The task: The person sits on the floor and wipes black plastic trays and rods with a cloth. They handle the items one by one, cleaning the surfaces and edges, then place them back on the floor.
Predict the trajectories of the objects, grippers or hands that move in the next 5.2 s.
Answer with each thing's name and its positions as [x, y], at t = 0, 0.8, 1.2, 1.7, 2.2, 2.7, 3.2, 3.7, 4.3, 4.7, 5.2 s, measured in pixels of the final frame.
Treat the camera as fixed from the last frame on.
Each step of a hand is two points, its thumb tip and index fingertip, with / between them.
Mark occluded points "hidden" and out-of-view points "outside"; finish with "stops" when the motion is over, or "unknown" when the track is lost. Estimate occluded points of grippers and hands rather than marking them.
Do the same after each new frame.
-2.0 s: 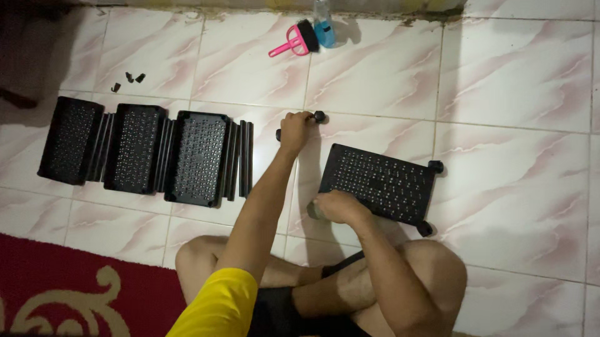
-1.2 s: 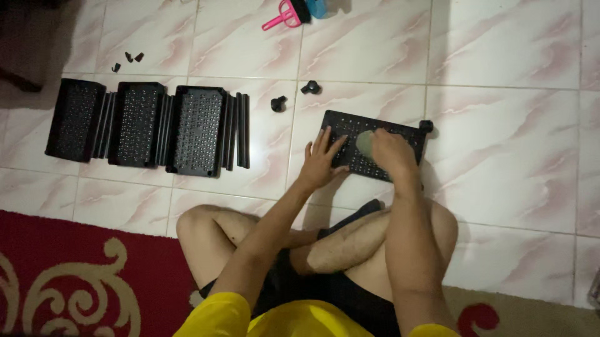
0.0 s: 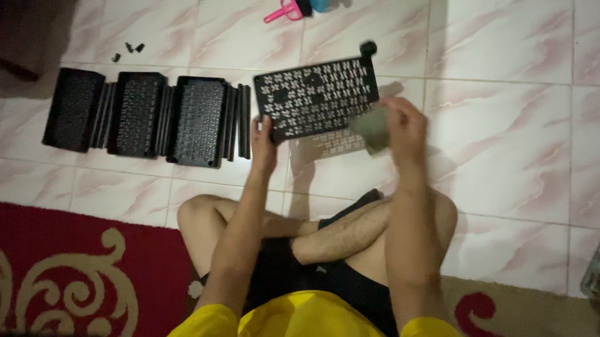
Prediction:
black perforated plastic tray: [317, 97] [291, 88] [298, 83] [350, 109] [352, 115] [352, 115] [350, 115] [351, 115] [351, 115] [348, 115] [359, 117]
green cleaning cloth: [371, 129] [337, 159] [385, 159] [387, 163] [392, 116] [347, 152] [347, 151] [347, 151] [345, 151] [348, 152] [353, 154]
black caster wheel: [369, 170] [304, 168] [272, 158] [313, 153] [312, 152] [316, 157] [316, 157] [313, 150] [314, 149] [317, 150] [320, 152]
left hand: [266, 119]/[268, 115] [229, 90]/[247, 75] [281, 111]/[278, 95] [325, 126]/[326, 119] [319, 154]/[313, 137] [347, 173]/[346, 169] [337, 194]/[335, 192] [317, 160]/[309, 155] [316, 158]/[315, 150] [329, 169]/[330, 160] [322, 140]/[315, 149]
right hand: [393, 107]/[383, 106] [345, 122]/[338, 115] [373, 130]/[366, 128] [369, 127]/[371, 123] [391, 102]/[395, 99] [341, 149]/[352, 138] [340, 149]/[352, 138] [339, 148]/[349, 138] [339, 148]/[349, 138] [338, 149]/[348, 137] [345, 148]/[357, 137]

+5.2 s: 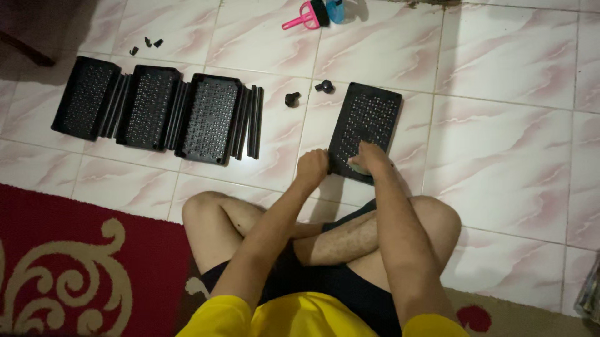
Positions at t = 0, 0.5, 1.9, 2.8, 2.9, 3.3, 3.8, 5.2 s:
black perforated plastic tray: [367, 131] [365, 132] [369, 136] [361, 152] stops
green cleaning cloth: [357, 167] [357, 166] [365, 160] [328, 203] [295, 230] [315, 173] [306, 160] [273, 190]
black caster wheel: [327, 162] [330, 164] [308, 147] [275, 217] [276, 218] [277, 195] [281, 172] hidden
left hand: [329, 150]/[322, 158] [328, 174]/[336, 167] [294, 144]/[310, 134] [278, 223]/[277, 195] [277, 218]/[285, 195] [287, 201]/[279, 181] [294, 178]/[287, 161] [280, 194]/[281, 163]
right hand: [350, 160]/[362, 150] [351, 161]/[362, 150] [363, 146]/[368, 146] [364, 169]/[358, 158] [311, 212]/[312, 194] [329, 151]/[321, 144] [312, 148]/[317, 131] [289, 211]/[272, 207]

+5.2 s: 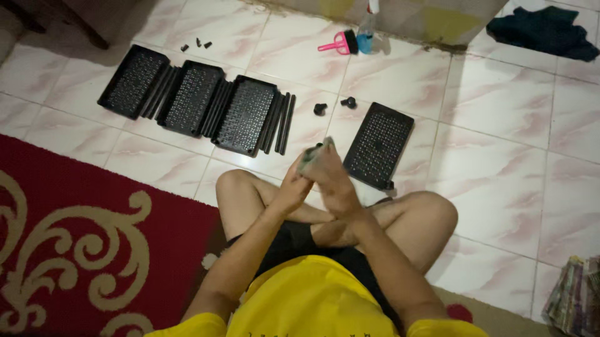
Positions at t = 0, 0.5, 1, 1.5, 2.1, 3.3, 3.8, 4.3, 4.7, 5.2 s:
green cleaning cloth: [313, 161] [323, 148] [313, 156] [340, 156] [358, 116] [311, 222] [354, 104] [325, 187] [342, 158] [336, 159]
black caster wheel: hidden hidden hidden [312, 160] [308, 163] [298, 140] [316, 167] [323, 161] [311, 155] [321, 158]
left hand: [315, 168]/[317, 145] [307, 149]/[321, 147] [316, 154]/[323, 143] [301, 150]/[314, 158] [303, 150]/[312, 168] [283, 126]/[296, 136] [306, 155]/[316, 166] [310, 149]/[320, 156] [311, 156]/[310, 147] [322, 168]/[319, 157]
right hand: [321, 181]/[311, 173] [335, 165]/[332, 145] [336, 153]/[326, 138] [346, 163]/[339, 148] [368, 136]/[354, 111] [314, 198]/[313, 193] [374, 93]/[374, 98] [334, 187]/[339, 183] [367, 148]/[364, 144] [351, 150]/[339, 151]

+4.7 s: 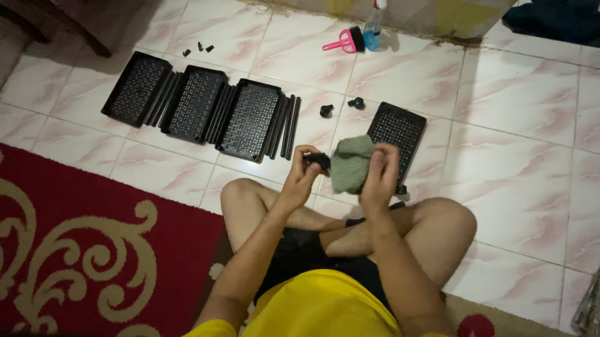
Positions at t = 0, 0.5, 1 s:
green cleaning cloth: [352, 164] [345, 162] [329, 156]
left hand: [319, 163]/[317, 153] [330, 175]/[327, 164] [323, 162]/[325, 151]
right hand: [378, 152]/[374, 148] [360, 152]/[347, 153] [340, 159]/[342, 153]

